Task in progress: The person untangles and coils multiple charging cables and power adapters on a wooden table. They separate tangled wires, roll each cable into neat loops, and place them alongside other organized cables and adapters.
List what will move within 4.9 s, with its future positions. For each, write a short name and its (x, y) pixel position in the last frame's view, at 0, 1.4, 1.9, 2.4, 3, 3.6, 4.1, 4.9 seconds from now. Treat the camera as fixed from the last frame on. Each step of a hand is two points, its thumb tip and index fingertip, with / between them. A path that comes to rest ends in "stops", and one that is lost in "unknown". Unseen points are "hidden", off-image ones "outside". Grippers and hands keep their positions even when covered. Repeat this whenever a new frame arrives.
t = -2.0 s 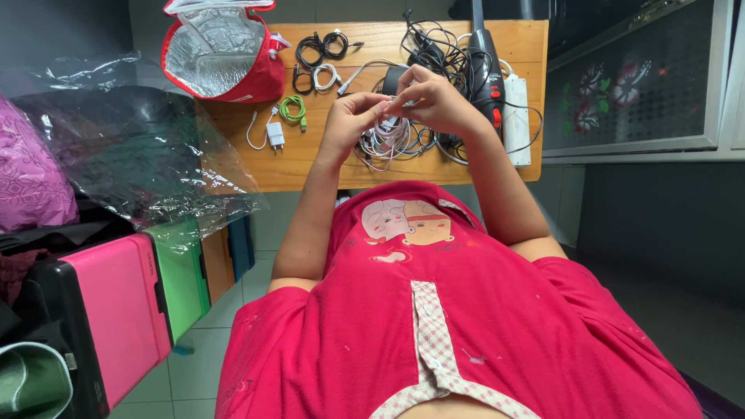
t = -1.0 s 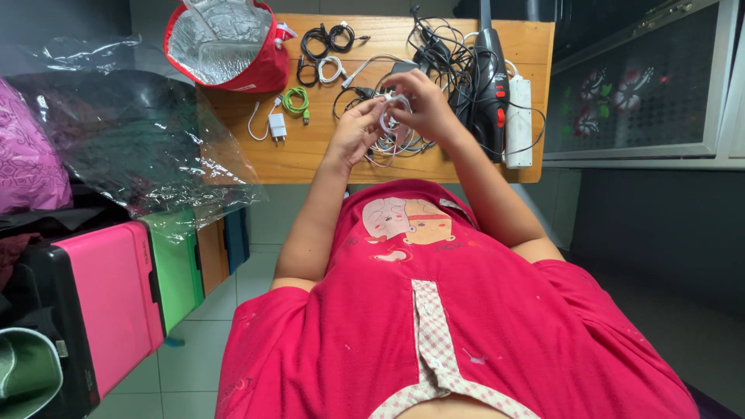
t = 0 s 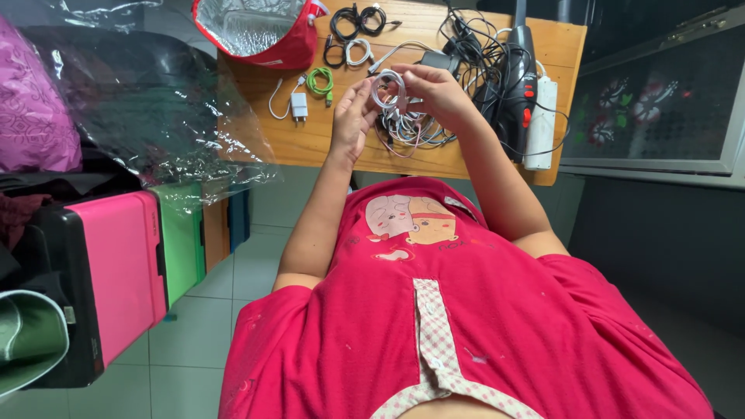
white charging cable: (388, 88) (337, 89) (344, 96) (358, 89) (343, 107) (364, 116) (366, 96) (366, 100)
left hand: (364, 86)/(372, 80) (319, 104)/(320, 98) (323, 97)/(321, 85) (339, 95)/(337, 87) (318, 83)/(320, 76) (346, 85)/(346, 78) (363, 89)/(362, 90) (356, 93)/(362, 96)
right hand: (406, 79)/(394, 71) (335, 81)/(334, 66) (346, 89)/(342, 74) (363, 82)/(362, 69) (349, 96)/(339, 80) (373, 110)/(365, 86) (374, 88)/(370, 72) (375, 90)/(368, 81)

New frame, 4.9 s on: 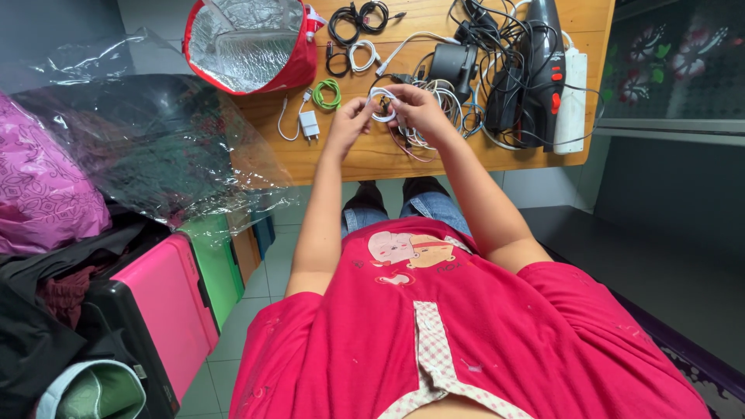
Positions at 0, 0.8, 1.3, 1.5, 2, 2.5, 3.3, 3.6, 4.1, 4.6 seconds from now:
white charging cable: (382, 104) (361, 95) (343, 93) (345, 95) (343, 90) (347, 97) stops
long white charging cable: hidden hidden hidden hidden hidden hidden (431, 131) (449, 135) (530, 149) (562, 131)
white power adapter: hidden hidden (401, 109) (401, 109) (401, 109) (401, 109) (401, 109) (417, 116) (465, 137) hidden
left hand: (372, 104)/(378, 105) (355, 106)/(352, 98) (336, 99)/(333, 98) (339, 100)/(334, 100) (337, 104)/(330, 94) (366, 124)/(367, 117) (392, 139)/(390, 131) (381, 138)/(379, 122) (422, 148)/(422, 116) (459, 130)/(463, 98)
right hand: (391, 100)/(382, 90) (372, 91)/(366, 80) (353, 102)/(353, 86) (353, 98)/(351, 83) (362, 105)/(352, 83) (383, 141)/(375, 137) (446, 145)/(439, 148) (475, 149)/(462, 155) (608, 145)/(574, 153) outside/(739, 93)

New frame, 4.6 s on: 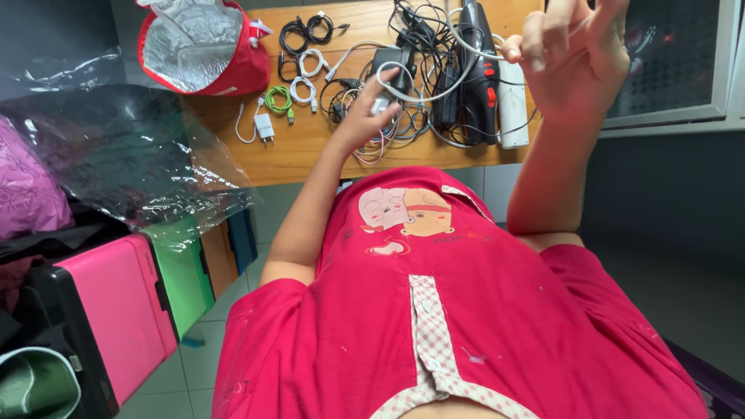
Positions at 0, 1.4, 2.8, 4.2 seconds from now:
long white charging cable: (460, 72) (384, 23) (369, 55) (349, 79)
white power adapter: hidden (383, 107) (357, 91) (291, 123)
left hand: (395, 107)/(396, 75) outside (363, 94)/(359, 81) (293, 121)/(288, 121)
right hand: (617, 9)/(588, 13) (401, 84)/(378, 89) (373, 74)/(373, 78) (355, 89)/(357, 94)

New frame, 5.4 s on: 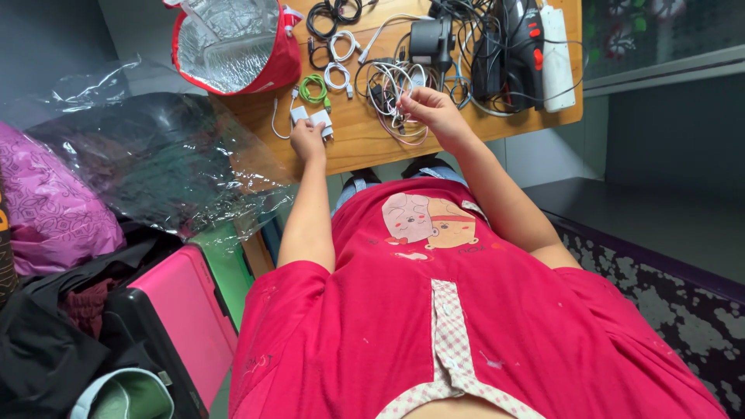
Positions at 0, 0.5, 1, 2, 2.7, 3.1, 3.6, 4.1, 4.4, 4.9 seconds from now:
long white charging cable: (396, 87) (414, 85) (449, 40) (531, 47) (506, 20) (550, 36) (531, 65) (525, 64) (521, 66) (490, 68)
white power adapter: (321, 122) (347, 134) stops
left hand: (324, 123)/(313, 127) (406, 84)/(404, 77) (380, 34)/(387, 32) (456, 79)/(446, 44) (311, 83)/(306, 78) (371, 85)/(359, 76) (518, 58)/(524, 35) (502, 85)/(509, 72) (503, 98)/(498, 94) (481, 111)/(482, 111)
right hand: (406, 99)/(402, 106) (431, 95)/(420, 94) (619, 22)/(566, 30) (654, 1)/(604, 20) outside outside (570, 29)/(543, 41) (565, 44)/(532, 68) (524, 52)/(504, 47) (487, 68)/(485, 69)

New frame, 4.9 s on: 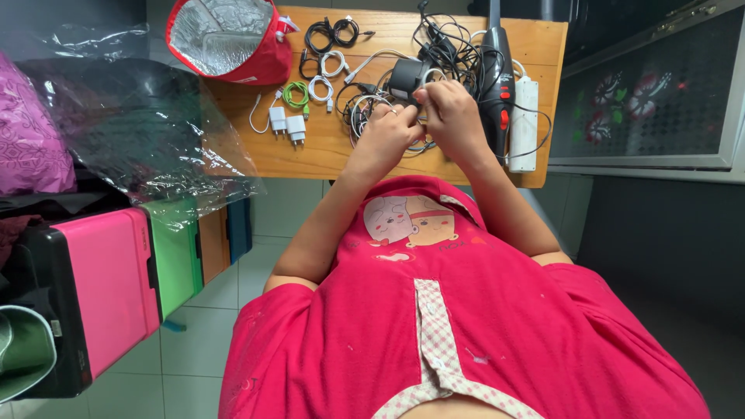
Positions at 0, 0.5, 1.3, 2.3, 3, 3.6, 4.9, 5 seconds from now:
long white charging cable: (427, 99) (406, 126) (414, 102) (417, 98) (403, 117) (412, 100) (413, 107) (417, 102)
left hand: (417, 135)/(418, 136) (413, 109)/(410, 101) (405, 85)/(413, 93) (415, 127)/(410, 124) (400, 100)/(404, 94) (402, 93)/(415, 86) (383, 82)/(390, 88) (393, 97)/(403, 101)
right hand: (422, 97)/(422, 98) (423, 99)/(415, 121) (443, 76)/(434, 91) (417, 85)/(417, 83) (409, 91)/(404, 120) (427, 85)/(419, 106) (433, 96)/(435, 120) (444, 87)/(442, 111)

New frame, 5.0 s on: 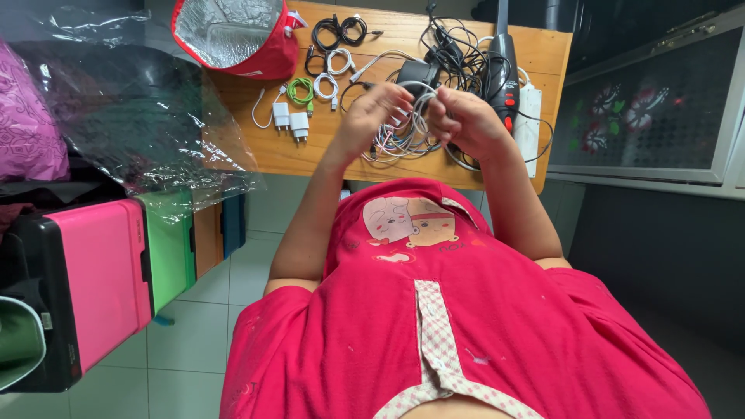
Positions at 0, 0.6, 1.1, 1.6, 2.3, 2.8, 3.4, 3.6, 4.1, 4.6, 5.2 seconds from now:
long white charging cable: (419, 102) (427, 100) (425, 97) (424, 80) (430, 92) (418, 105) (448, 92) (447, 92) (447, 90) (446, 83) (420, 104)
left hand: (394, 96)/(404, 100) (420, 110)/(426, 101) (415, 108)/(419, 68) (422, 124)/(427, 103) (429, 131)/(418, 117) (396, 87)/(401, 88) (429, 114)/(425, 115) (428, 120)/(425, 113) (422, 124)/(443, 105) (426, 120)/(437, 104) (412, 96)/(418, 92)
right hand: (446, 89)/(444, 113) (452, 73)/(438, 107) (452, 76)/(441, 108) (470, 66)/(445, 92) (471, 62)/(451, 87) (433, 90)/(437, 118) (481, 61)/(459, 77) (471, 65)/(451, 78) (471, 55)/(453, 74) (451, 65)/(440, 75) (436, 89)/(429, 118)

